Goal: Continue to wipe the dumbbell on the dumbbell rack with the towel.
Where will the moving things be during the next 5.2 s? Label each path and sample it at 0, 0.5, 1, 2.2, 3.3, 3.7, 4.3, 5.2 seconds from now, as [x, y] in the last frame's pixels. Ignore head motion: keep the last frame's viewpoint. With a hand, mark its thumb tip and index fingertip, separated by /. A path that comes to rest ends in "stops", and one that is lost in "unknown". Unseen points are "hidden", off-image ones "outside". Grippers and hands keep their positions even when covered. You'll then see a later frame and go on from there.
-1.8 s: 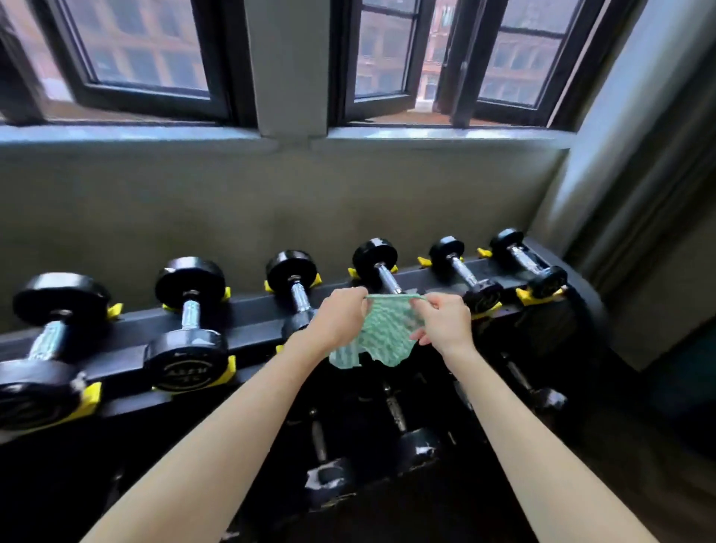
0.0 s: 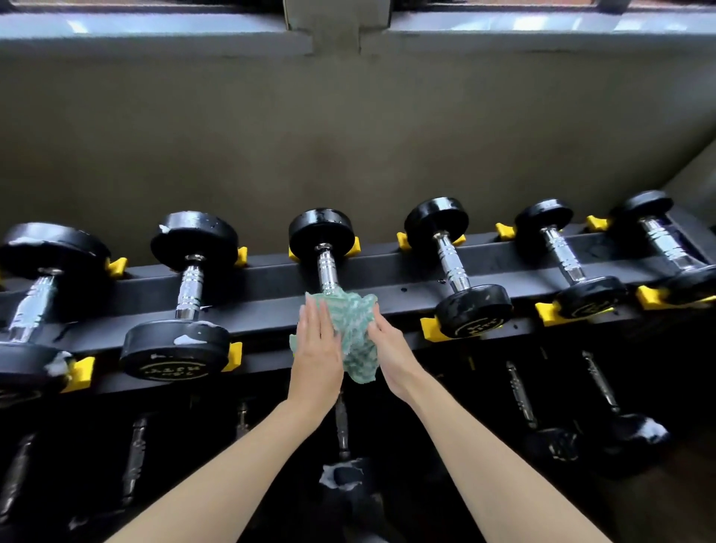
green striped towel: [350, 331] [457, 324] [475, 312] [331, 207] [330, 281] [330, 287] [256, 256] [143, 239]
left hand: [317, 332]/[318, 317] [429, 291]/[419, 285] [470, 281]/[433, 297] [307, 190]/[289, 187] [309, 291]/[309, 297] [308, 305]/[305, 299] [230, 233]/[229, 238] [70, 204]/[71, 216]
right hand: [366, 321]/[367, 302] [519, 294]/[496, 295] [494, 283]/[493, 274] [359, 197]/[352, 201] [348, 296]/[354, 287] [357, 303]/[362, 285] [277, 242]/[275, 245] [195, 227]/[176, 211]

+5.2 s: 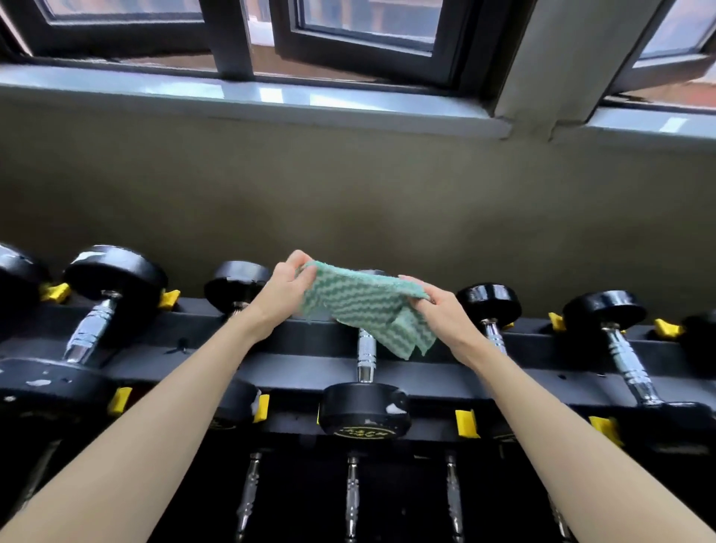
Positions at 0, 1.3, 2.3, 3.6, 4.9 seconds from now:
green striped towel: [367, 305] [411, 262] [372, 266] [457, 285] [368, 282]
left hand: [315, 265]/[317, 276] [352, 246]/[344, 240] [334, 285]/[346, 285] [427, 306]/[458, 300] [308, 261]/[332, 287]
right hand: [410, 299]/[394, 280] [460, 254]/[464, 259] [404, 299]/[392, 279] [457, 288]/[448, 282] [395, 306]/[367, 302]

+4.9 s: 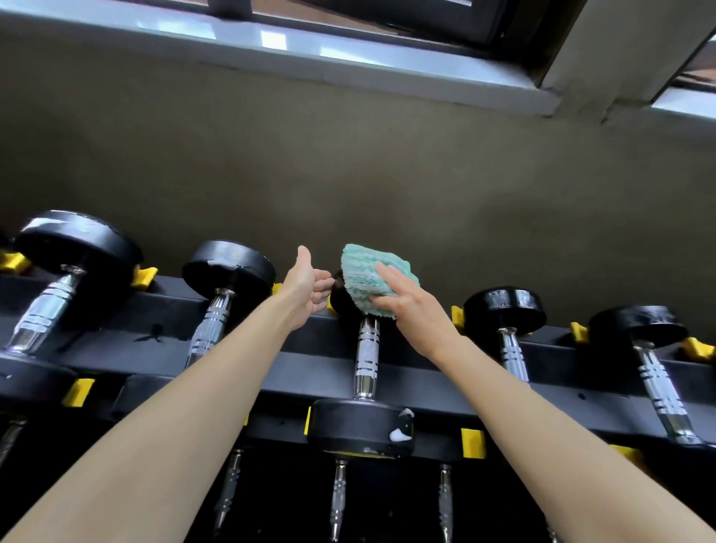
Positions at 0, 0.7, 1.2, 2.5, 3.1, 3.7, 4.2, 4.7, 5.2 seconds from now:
green striped towel: [374, 278] [445, 345] [419, 421] [390, 419] [360, 439] [430, 491] [443, 470] [400, 358] [376, 314]
left hand: [305, 248]/[332, 278] [346, 319]/[350, 317] [335, 458]/[343, 397] [313, 454]/[338, 393] [299, 424]/[332, 399] [303, 423]/[331, 401] [412, 419]/[430, 454] [382, 342]/[394, 326] [319, 295]/[348, 298]
right hand: [403, 309]/[371, 301] [466, 348]/[452, 323] [417, 427]/[412, 421] [399, 457]/[383, 444] [360, 499]/[354, 486] [449, 495]/[435, 484] [497, 459]/[460, 426] [429, 378]/[425, 355] [422, 310]/[412, 303]

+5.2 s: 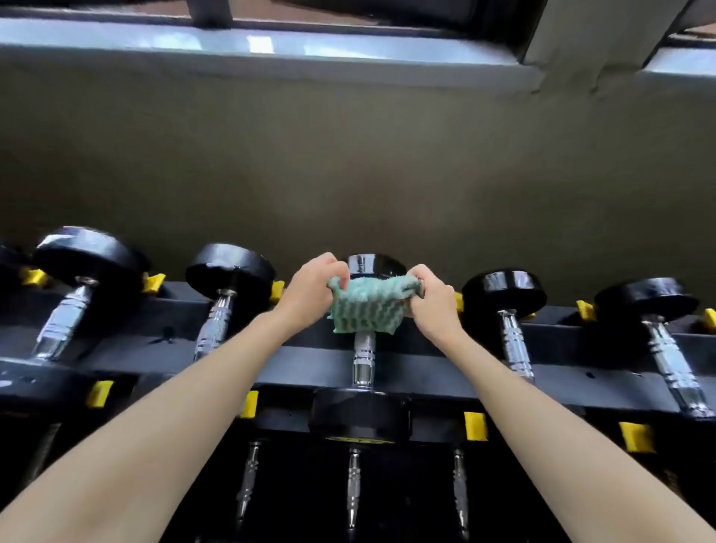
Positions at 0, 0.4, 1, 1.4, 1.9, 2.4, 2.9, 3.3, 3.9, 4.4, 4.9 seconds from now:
green striped towel: [370, 303] [370, 312] [366, 349] [363, 377] [366, 390] [377, 359] [381, 347] [381, 320] [369, 315] [369, 381] [374, 384]
left hand: [313, 289]/[341, 289] [318, 314]/[340, 304] [327, 346]/[343, 355] [313, 371]/[331, 396] [302, 373]/[317, 391] [329, 313]/[357, 332] [339, 324]/[355, 302] [341, 313]/[347, 304] [333, 319]/[348, 312] [307, 374]/[320, 376] [312, 384]/[320, 404]
right hand: [416, 297]/[406, 291] [411, 317]/[395, 309] [398, 349]/[395, 358] [400, 381]/[397, 386] [420, 386]/[415, 391] [415, 362]/[405, 369] [418, 347]/[455, 284] [417, 324]/[423, 313] [399, 324]/[385, 311] [410, 393]/[395, 396] [418, 403]/[392, 381]

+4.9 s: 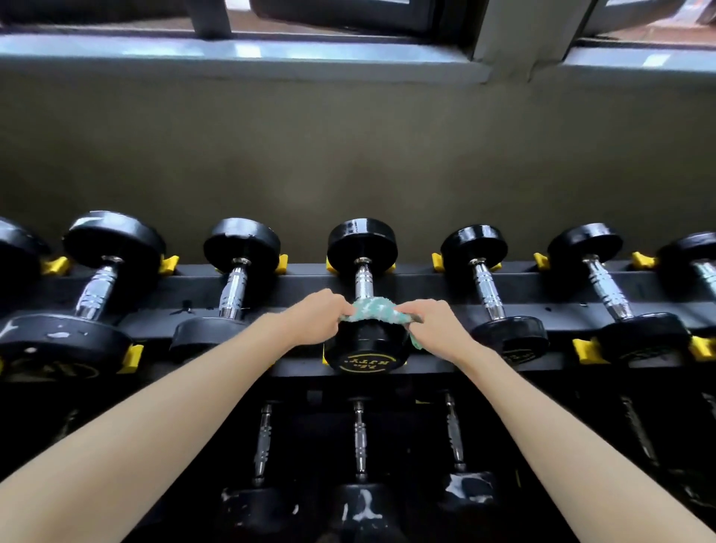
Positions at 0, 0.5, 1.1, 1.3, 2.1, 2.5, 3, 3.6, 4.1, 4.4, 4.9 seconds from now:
green striped towel: [377, 311] [374, 332] [442, 343] [433, 347] [341, 322] [322, 372] [291, 312] [277, 338] [265, 355] [258, 341] [197, 336]
left hand: [327, 314]/[335, 327] [334, 354]/[355, 320] [407, 297]/[422, 301] [404, 312]/[412, 315] [300, 347]/[323, 345] [298, 396]/[307, 407] [257, 279]/[278, 272] [257, 295]/[278, 309] [233, 301]/[256, 319] [211, 299]/[243, 312] [154, 321]/[179, 319]
right hand: [413, 324]/[390, 313] [407, 353]/[386, 328] [457, 366]/[441, 337] [445, 369]/[427, 343] [369, 346]/[347, 327] [332, 362]/[322, 376] [315, 349]/[300, 333] [289, 366]/[282, 339] [265, 370]/[249, 357] [258, 362]/[252, 336] [208, 361]/[208, 328]

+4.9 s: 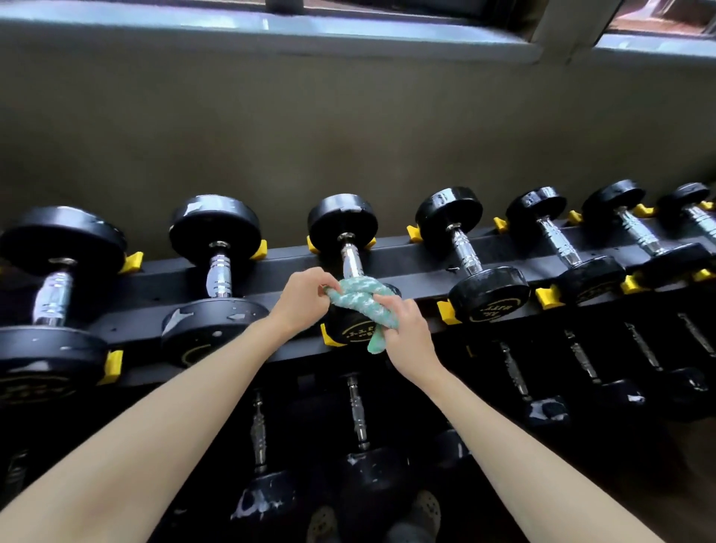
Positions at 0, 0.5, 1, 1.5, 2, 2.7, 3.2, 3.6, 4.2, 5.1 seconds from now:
green striped towel: [365, 302] [321, 342] [364, 289] [369, 229] [347, 240] [352, 259] [356, 258] [368, 222] [381, 220] [336, 236]
left hand: [315, 294]/[336, 290] [281, 336]/[302, 330] [316, 260]/[325, 266] [324, 225]/[343, 219] [326, 239]/[330, 243] [337, 278]/[340, 277] [329, 269]/[337, 270] [343, 223]/[338, 225] [375, 212]/[373, 210] [301, 261]/[306, 252]
right hand: [388, 321]/[375, 293] [337, 360]/[313, 347] [396, 292]/[372, 291] [400, 228]/[392, 219] [360, 236]/[361, 234] [364, 253]/[374, 250] [377, 253]/[380, 247] [388, 231]/[399, 229] [403, 193]/[362, 218] [350, 238]/[331, 223]

